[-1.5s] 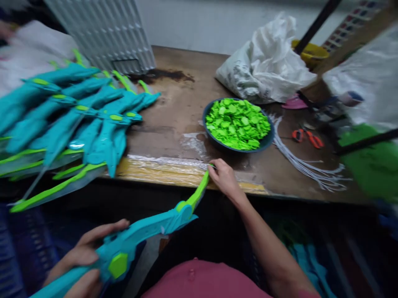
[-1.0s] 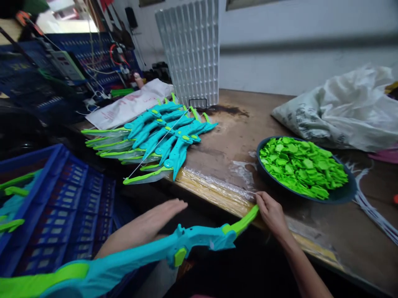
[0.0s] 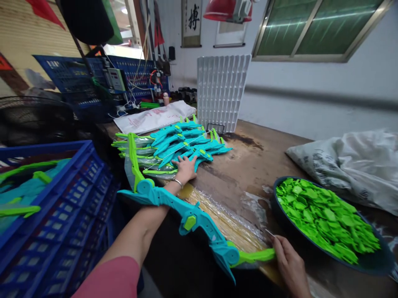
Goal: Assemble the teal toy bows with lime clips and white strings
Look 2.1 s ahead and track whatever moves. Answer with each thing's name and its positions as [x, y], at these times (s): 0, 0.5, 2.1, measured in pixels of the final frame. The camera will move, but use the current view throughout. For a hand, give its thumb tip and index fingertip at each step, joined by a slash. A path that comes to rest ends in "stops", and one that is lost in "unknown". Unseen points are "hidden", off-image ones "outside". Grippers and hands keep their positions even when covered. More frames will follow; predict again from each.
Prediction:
teal and lime toy bow: [191, 218] [192, 209] outside
teal and lime toy bow: [200, 154] [201, 150] [204, 167]
white string: [270, 233] [270, 233] outside
left hand: [196, 174]/[195, 156] [199, 169]/[196, 152] [151, 215]/[157, 221]
right hand: [272, 238]/[270, 239] [272, 237]/[268, 237] outside

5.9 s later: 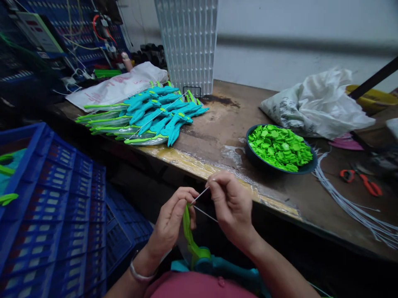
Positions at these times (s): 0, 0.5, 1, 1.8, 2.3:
teal and lime toy bow: [239, 273] [232, 270] [232, 270] [232, 269] [224, 268]
white string: [202, 204] [304, 270] [319, 277] [321, 279] [309, 270]
left hand: [183, 198]/[193, 202] [192, 198]/[194, 204] stops
right hand: [213, 186]/[210, 191] [200, 204]/[200, 207] [196, 199]/[202, 203] [203, 195]/[203, 202] [203, 207]/[195, 201]

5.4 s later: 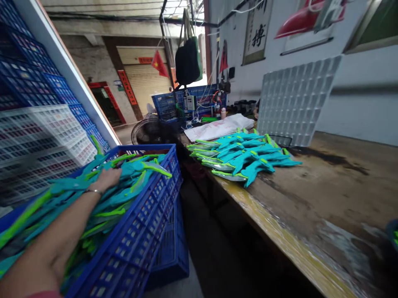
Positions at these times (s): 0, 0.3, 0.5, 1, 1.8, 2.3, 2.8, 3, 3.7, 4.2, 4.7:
teal and lime toy bow: [111, 178] [153, 153] [166, 168] [201, 210] outside outside outside outside outside outside outside
left hand: [125, 159]/[126, 160] [164, 156]/[163, 150] unknown

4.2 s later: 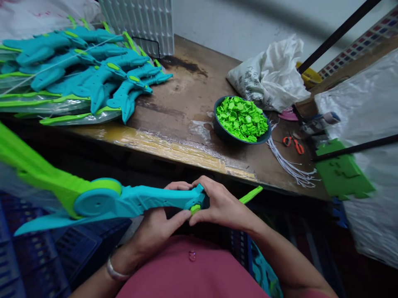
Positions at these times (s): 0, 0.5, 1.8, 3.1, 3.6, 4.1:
teal and lime toy bow: [196, 199] [190, 199] [184, 198] [192, 193] [193, 197] [196, 198]
lime plastic clip: hidden hidden hidden [197, 186] [197, 199] [201, 199]
left hand: [191, 211]/[188, 189] [187, 209]/[180, 212] [179, 195]/[181, 191] [189, 185]/[190, 179] [193, 201]/[191, 184] [194, 204]/[192, 184]
right hand: [186, 225]/[191, 193] [186, 211]/[193, 198] [234, 128]/[229, 130] [203, 193]/[197, 191] [200, 208]/[196, 201] [202, 206]/[200, 198]

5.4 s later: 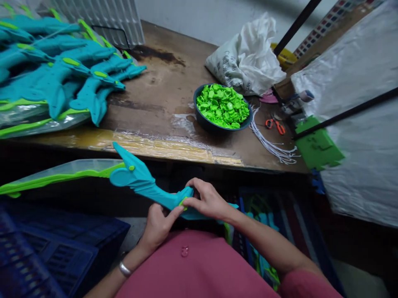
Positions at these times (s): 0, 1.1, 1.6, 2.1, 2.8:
teal and lime toy bow: [182, 200] [185, 193] [183, 196] [181, 199] [181, 213]
lime plastic clip: hidden [192, 191] [186, 199] [180, 206] [183, 219]
white string: hidden hidden hidden [263, 136] [185, 199]
left hand: [185, 206]/[184, 198] [179, 180]/[183, 175] unknown
right hand: [183, 204]/[187, 193] [195, 209]/[195, 203] [259, 146]/[264, 144] [260, 144]/[257, 145] [182, 173]/[177, 180]

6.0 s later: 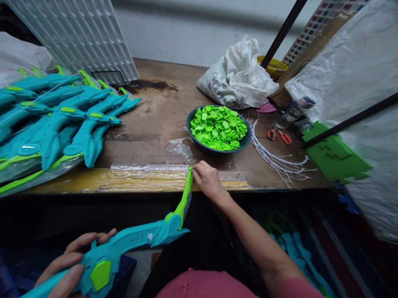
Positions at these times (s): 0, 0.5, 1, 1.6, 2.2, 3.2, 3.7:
teal and lime toy bow: [99, 265] outside outside outside outside outside [192, 280]
lime plastic clip: [101, 274] outside hidden hidden hidden outside [192, 291]
white string: [192, 168] [206, 169] [281, 226] [276, 233] [276, 239] [273, 254] hidden
right hand: [193, 169]/[191, 172] [205, 172]/[203, 170] [274, 232]/[273, 222] [282, 236]/[280, 226] [278, 245]/[273, 237] [283, 258]/[274, 256] unknown

